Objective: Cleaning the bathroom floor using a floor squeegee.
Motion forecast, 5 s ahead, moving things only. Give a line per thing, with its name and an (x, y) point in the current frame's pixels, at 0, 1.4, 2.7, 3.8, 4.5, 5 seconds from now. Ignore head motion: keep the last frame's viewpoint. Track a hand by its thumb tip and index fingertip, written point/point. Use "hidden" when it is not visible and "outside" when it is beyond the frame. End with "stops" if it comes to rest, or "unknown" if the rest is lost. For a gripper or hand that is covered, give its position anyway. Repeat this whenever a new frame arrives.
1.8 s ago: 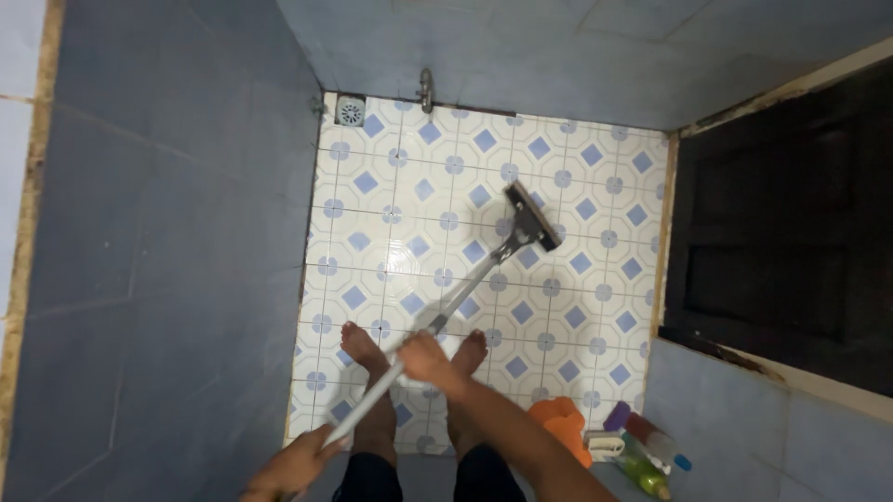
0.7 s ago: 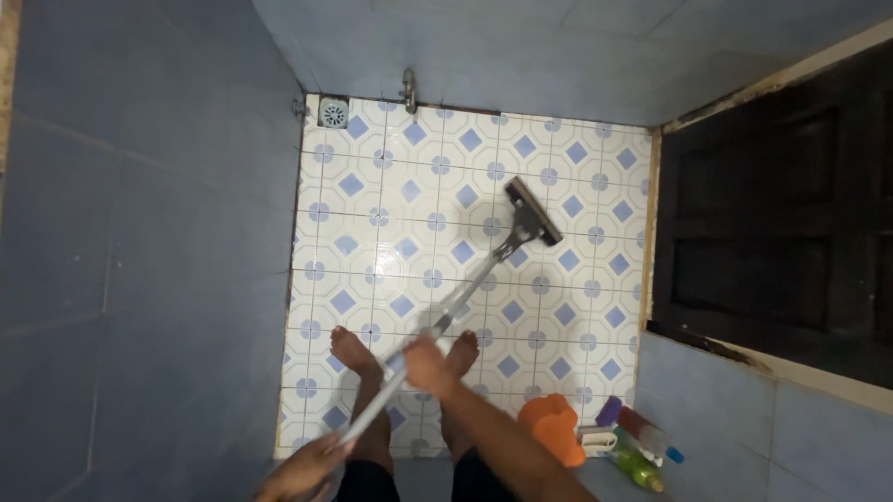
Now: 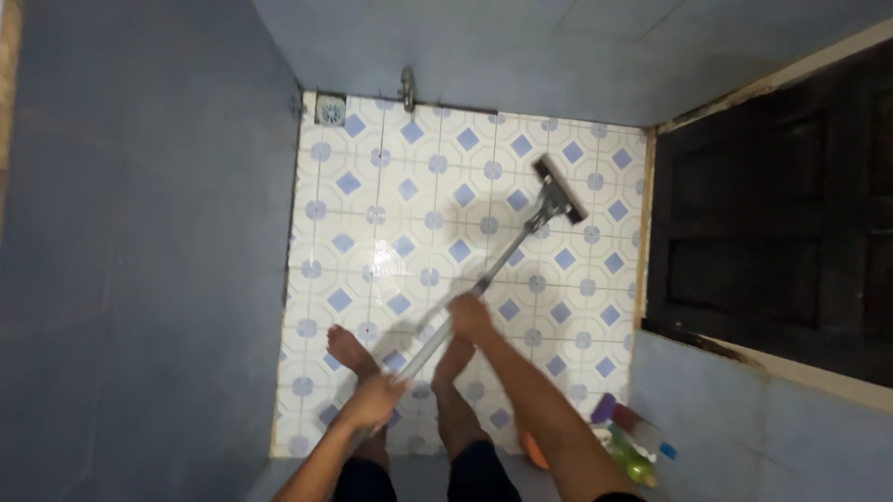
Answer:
floor squeegee with long grey handle: (481, 284) (444, 311) (396, 350) (503, 263) (421, 331) (513, 255)
left hand: (406, 382)/(402, 393) (364, 426)/(361, 433) (304, 470)/(300, 472) (438, 355)/(427, 363) (329, 466)/(324, 468) (464, 350)/(450, 357)
right hand: (456, 319)/(454, 313) (411, 370)/(410, 368) (353, 418)/(353, 413) (470, 307)/(468, 303) (384, 402)/(383, 398) (485, 300)/(482, 293)

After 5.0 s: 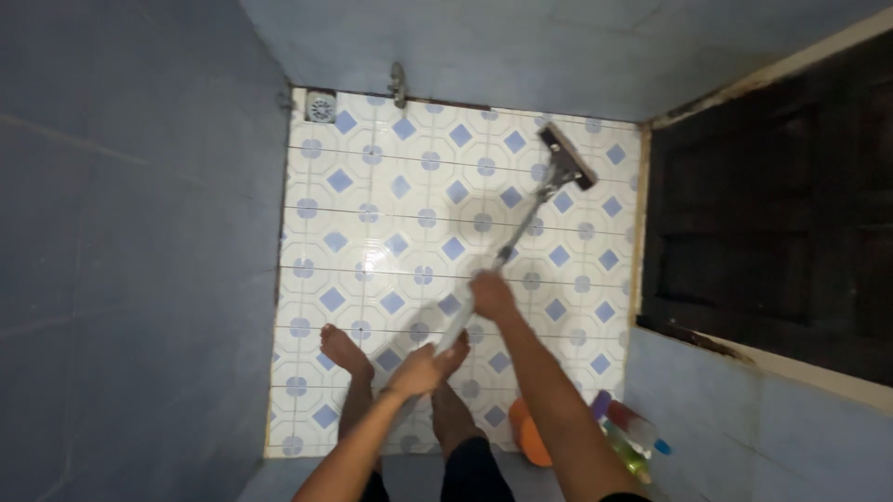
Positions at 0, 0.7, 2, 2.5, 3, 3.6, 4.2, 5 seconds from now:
floor squeegee with long grey handle: (504, 254) (433, 308) (489, 254) (395, 342) (458, 293) (505, 267) (408, 337) (518, 281)
left hand: (453, 351)/(439, 358) (345, 437)/(338, 446) (424, 347)/(418, 353) (311, 458)/(305, 461) (382, 402)/(378, 401) (431, 366)/(428, 359) (268, 489)/(279, 461) (439, 374)/(438, 362)
right hand: (476, 299)/(473, 291) (390, 367)/(394, 366) (458, 297)/(454, 293) (354, 417)/(351, 409) (421, 342)/(415, 335) (467, 309)/(466, 302) (356, 395)/(356, 385) (481, 316)/(481, 312)

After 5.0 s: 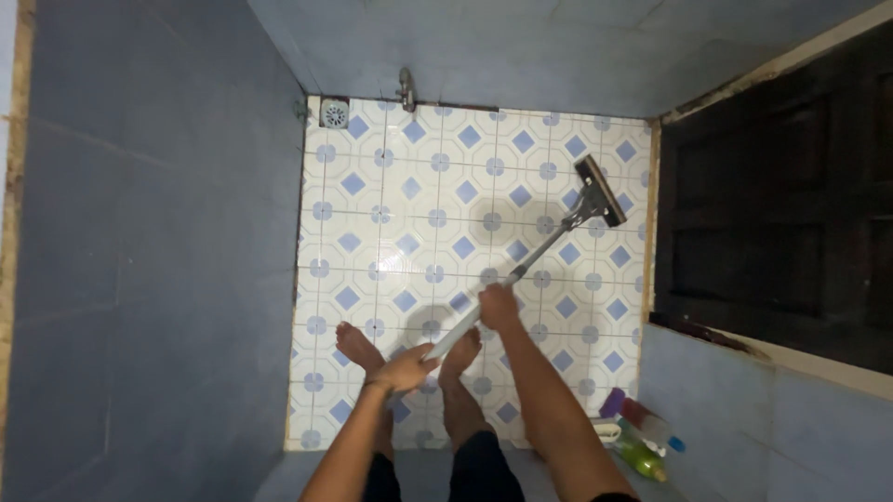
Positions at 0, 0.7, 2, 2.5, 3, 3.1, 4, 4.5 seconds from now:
floor squeegee with long grey handle: (518, 272) (395, 343) (409, 326) (440, 291) (478, 242) (462, 251) (430, 267) (428, 264)
left hand: (440, 360)/(440, 350) (268, 479)/(278, 455) (299, 471)/(305, 445) (361, 419)/(361, 410) (427, 346)/(424, 336) (396, 374)/(395, 362) (371, 401)/(375, 395) (364, 397)/(367, 388)
right hand: (483, 307)/(483, 303) (343, 401)/(347, 393) (361, 384)/(364, 383) (412, 342)/(412, 342) (460, 277)/(458, 276) (437, 295)/(432, 287) (406, 314)/(403, 312) (409, 318)/(407, 315)

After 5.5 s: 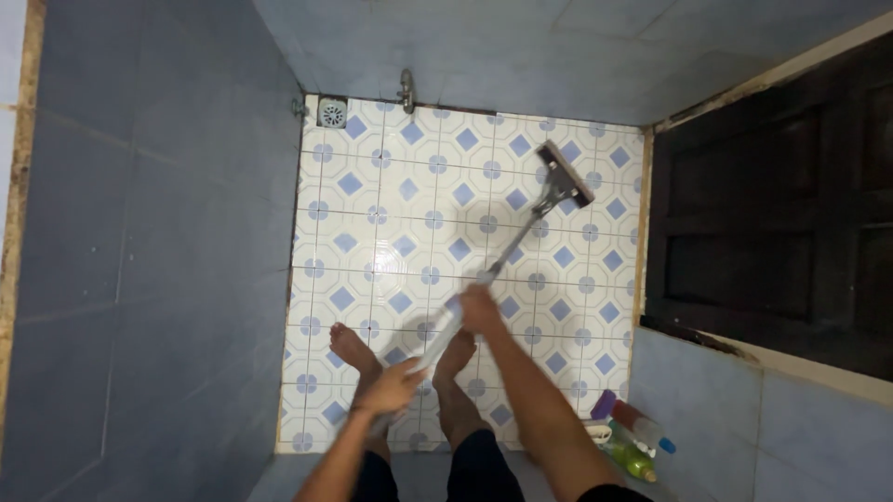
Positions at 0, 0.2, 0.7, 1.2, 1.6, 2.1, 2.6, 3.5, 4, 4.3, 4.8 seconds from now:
floor squeegee with long grey handle: (494, 268) (533, 251) (446, 309) (436, 321) (518, 287) (485, 299) (426, 347) (518, 285) (394, 346) (411, 333) (525, 273)
left hand: (427, 372)/(427, 361) (474, 346)/(469, 329) (352, 419)/(357, 399) (316, 439)/(322, 420) (445, 375)/(443, 365) (395, 397)/(398, 381) (312, 466)/(319, 446) (437, 367)/(440, 357) (264, 478)/(274, 449) (285, 470)/(295, 448) (462, 373)/(462, 340)
right hand: (464, 305)/(454, 297) (509, 289)/(505, 280) (402, 355)/(400, 346) (391, 370)/(394, 363) (486, 325)/(486, 317) (455, 341)/(454, 334) (386, 402)/(385, 396) (483, 318)/(483, 311) (350, 399)/(344, 381) (375, 386)/(373, 381) (496, 309)/(495, 306)

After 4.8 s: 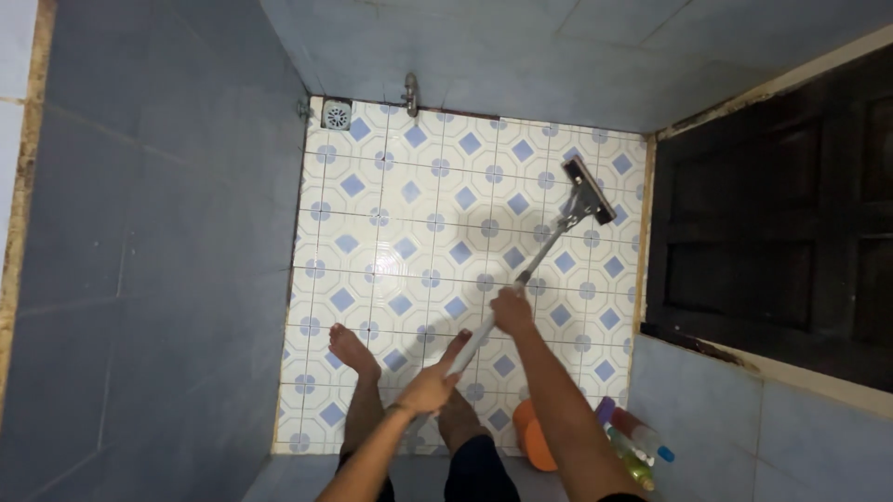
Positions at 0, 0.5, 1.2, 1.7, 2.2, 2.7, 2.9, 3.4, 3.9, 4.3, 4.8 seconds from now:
floor squeegee with long grey handle: (523, 276) (462, 306) (442, 320) (531, 265) (461, 307) (431, 327) (464, 306) (548, 263) (453, 318) (430, 331) (529, 264)
left hand: (458, 374)/(459, 341) (369, 418)/(373, 398) (339, 435)/(345, 416) (465, 349)/(464, 335) (365, 417)/(366, 397) (323, 455)/(331, 431) (373, 418)/(375, 399) (489, 351)/(483, 333) (353, 434)/(359, 412) (322, 458)/(329, 437) (468, 352)/(466, 335)
right hand: (494, 312)/(493, 309) (427, 349)/(427, 345) (406, 363)/(407, 359) (501, 299)/(500, 294) (425, 352)/(426, 349) (391, 376)/(394, 374) (431, 352)/(430, 348) (518, 293)/(517, 287) (415, 362)/(416, 358) (392, 382)/(394, 377) (500, 297)/(500, 291)

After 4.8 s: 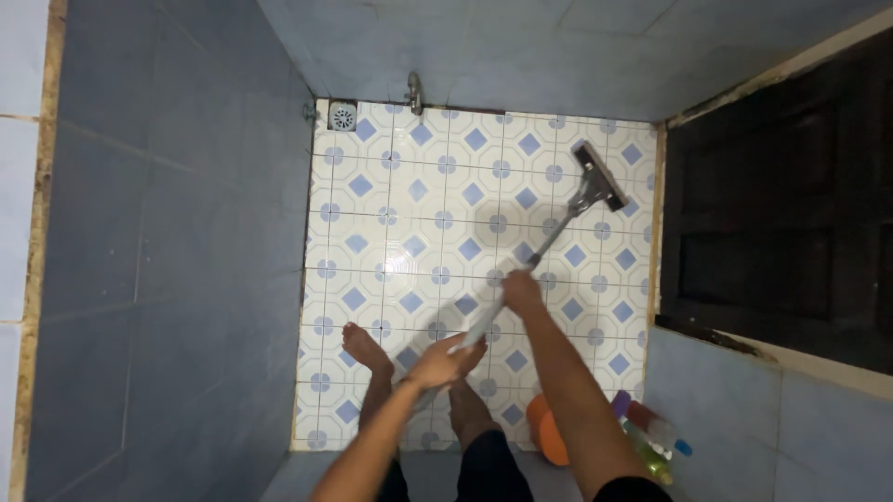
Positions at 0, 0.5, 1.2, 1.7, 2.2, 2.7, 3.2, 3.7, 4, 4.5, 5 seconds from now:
floor squeegee with long grey handle: (533, 259) (489, 287) (461, 292) (539, 247) (449, 275) (465, 287) (551, 248) (436, 288) (416, 310) (518, 261) (511, 265)
left hand: (471, 348)/(471, 331) (396, 389)/(401, 370) (358, 391)/(367, 368) (463, 317)/(460, 291) (308, 362)/(315, 349) (341, 388)/(338, 389) (473, 333)/(463, 336) (283, 389)/(284, 383) (258, 425)/(259, 416) (418, 353)/(418, 351) (406, 357)/(405, 354)
right hand: (506, 293)/(506, 288) (455, 325)/(456, 321) (427, 327)/(426, 322) (507, 281)/(509, 273) (404, 310)/(402, 304) (421, 327)/(421, 323) (520, 280)/(519, 275) (387, 326)/(385, 321) (367, 352)/(366, 346) (483, 283)/(483, 282) (478, 294)/(477, 292)

